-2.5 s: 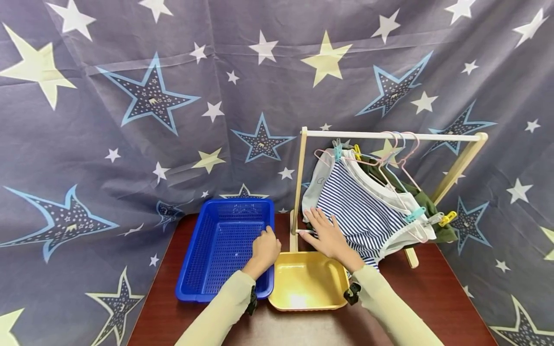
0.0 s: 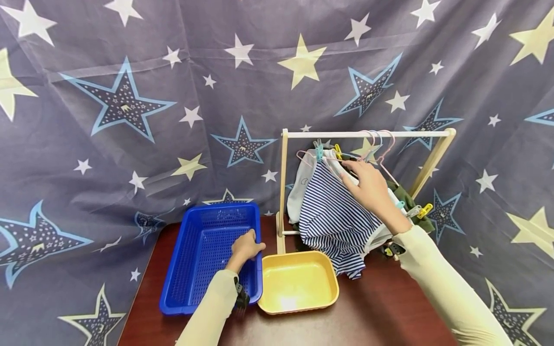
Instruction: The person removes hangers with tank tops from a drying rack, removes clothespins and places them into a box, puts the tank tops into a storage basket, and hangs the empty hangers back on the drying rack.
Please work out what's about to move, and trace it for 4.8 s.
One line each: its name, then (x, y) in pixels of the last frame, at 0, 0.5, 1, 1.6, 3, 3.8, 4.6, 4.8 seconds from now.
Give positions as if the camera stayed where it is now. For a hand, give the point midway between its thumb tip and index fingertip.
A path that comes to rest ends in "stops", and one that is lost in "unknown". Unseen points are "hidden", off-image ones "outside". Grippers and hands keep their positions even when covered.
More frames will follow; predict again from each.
pink hanger: (360, 160) (360, 160) (360, 161) (360, 164) (359, 163) (356, 151) (370, 136) (377, 135)
blue and white striped tank top: (338, 217) (338, 217) (338, 217) (339, 216) (339, 216) (342, 211) (355, 207) (359, 206)
teal clothespin: (319, 150) (319, 150) (319, 150) (319, 151) (323, 150) (315, 146) (321, 137) (327, 136)
teal clothespin: (400, 205) (400, 205) (400, 205) (395, 209) (393, 212) (398, 198) (426, 188) (434, 188)
right hand: (334, 168) (342, 167) (354, 169) (356, 172) (358, 185) (360, 171) (378, 160) (385, 162)

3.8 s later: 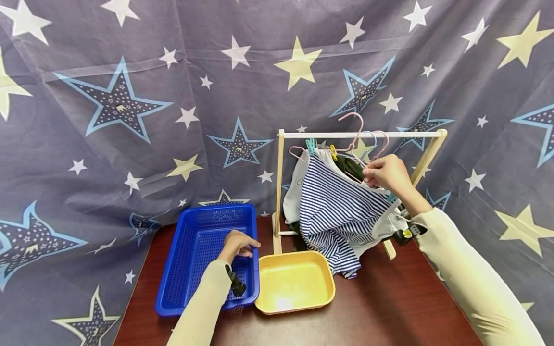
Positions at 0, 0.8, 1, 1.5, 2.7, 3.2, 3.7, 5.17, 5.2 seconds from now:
pink hanger: (351, 151) (365, 137) (371, 136) (390, 142) (390, 118) (406, 51) (417, 30) (350, 41) (346, 48)
blue and white striped tank top: (339, 210) (353, 203) (357, 202) (367, 206) (363, 197) (372, 176) (346, 159) (322, 162) (321, 165)
teal clothespin: (311, 146) (317, 138) (323, 137) (340, 139) (321, 121) (316, 76) (312, 35) (263, 55) (261, 62)
teal clothespin: (392, 197) (419, 187) (426, 187) (444, 196) (443, 173) (476, 117) (467, 114) hidden hidden
right hand: (355, 171) (373, 160) (380, 161) (397, 168) (399, 144) (423, 79) (424, 69) (363, 72) (359, 76)

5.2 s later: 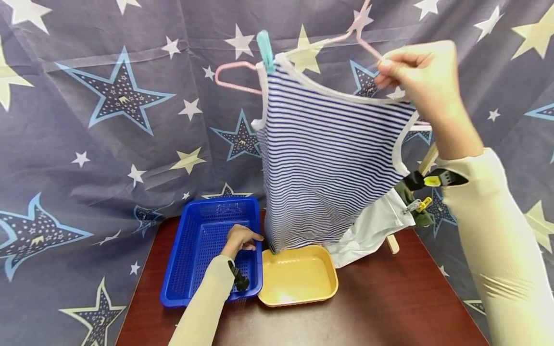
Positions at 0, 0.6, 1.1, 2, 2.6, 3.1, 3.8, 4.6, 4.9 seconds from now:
pink hanger: (355, 37) (323, 98) (315, 137) (306, 158) (309, 133) (300, 158) (298, 168) (298, 173) (297, 174)
blue and white striped tank top: (327, 159) (310, 187) (305, 202) (300, 215) (304, 199) (298, 213) (298, 219) stops
teal clothespin: (266, 52) (255, 111) (255, 147) (254, 170) (257, 148) (252, 174) (252, 183) (252, 188) (251, 190)
left hand: (252, 238) (252, 238) (252, 237) (250, 239) (253, 238) (250, 239) (251, 240) (211, 192) (227, 182)
right hand: (368, 67) (337, 119) (327, 154) (317, 172) (320, 147) (312, 169) (309, 178) (310, 182) (309, 184)

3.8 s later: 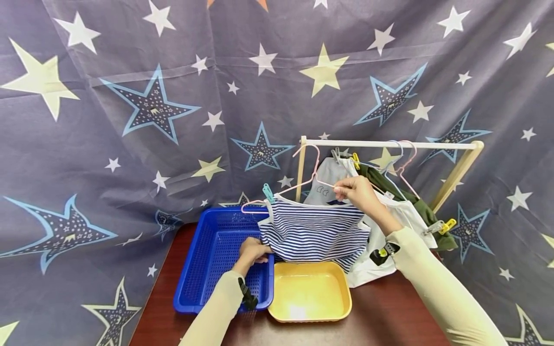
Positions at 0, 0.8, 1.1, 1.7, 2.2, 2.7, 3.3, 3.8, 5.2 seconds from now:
pink hanger: (314, 180) (314, 185) (313, 186) stops
teal clothespin: (268, 193) (268, 197) (267, 199) (266, 204) (268, 204) (270, 207) (268, 209) (266, 208) (260, 200)
left hand: (264, 250) (229, 200) (245, 191) (257, 198) (259, 197) (261, 199) (260, 200) (259, 198) (249, 189)

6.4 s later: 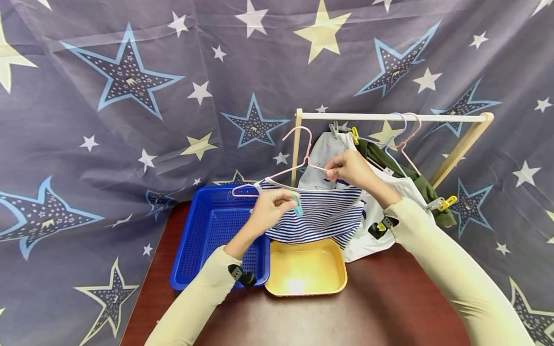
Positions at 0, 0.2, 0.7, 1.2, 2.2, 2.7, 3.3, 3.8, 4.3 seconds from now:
pink hanger: (306, 163) (306, 164) (305, 163) (304, 164) (298, 177) (297, 180) (293, 182) stops
blue and white striped tank top: (316, 213) (317, 213) (308, 205) (308, 210) (305, 218) (304, 220) (302, 223) (304, 223) (296, 220)
teal clothespin: (298, 207) (306, 212) (319, 224) (331, 241) hidden hidden hidden hidden (316, 263)
left hand: (291, 200) (300, 207) (317, 226) (327, 245) (313, 259) (315, 263) (313, 263) (314, 263) (333, 235)
right hand: (319, 173) (318, 173) (318, 174) (318, 173) (310, 187) (307, 192) (304, 194) (310, 194) (309, 196)

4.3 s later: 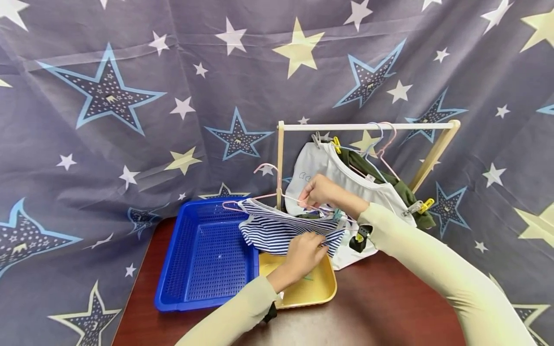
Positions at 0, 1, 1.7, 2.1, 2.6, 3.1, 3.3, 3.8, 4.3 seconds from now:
blue and white striped tank top: (282, 229) (273, 224) (268, 222) (267, 222) (267, 220) (265, 220) (265, 219) (264, 221) (265, 224)
teal clothespin: (338, 214) hidden (311, 253) (312, 249) (313, 240) (314, 238) (314, 237) (317, 234) (318, 242)
left hand: (319, 242) (330, 233) (306, 252) (307, 246) (309, 240) (309, 238) stops
right hand: (294, 205) (295, 211) (286, 214) (283, 214) (284, 212) (283, 212) (283, 212) (286, 212) (283, 216)

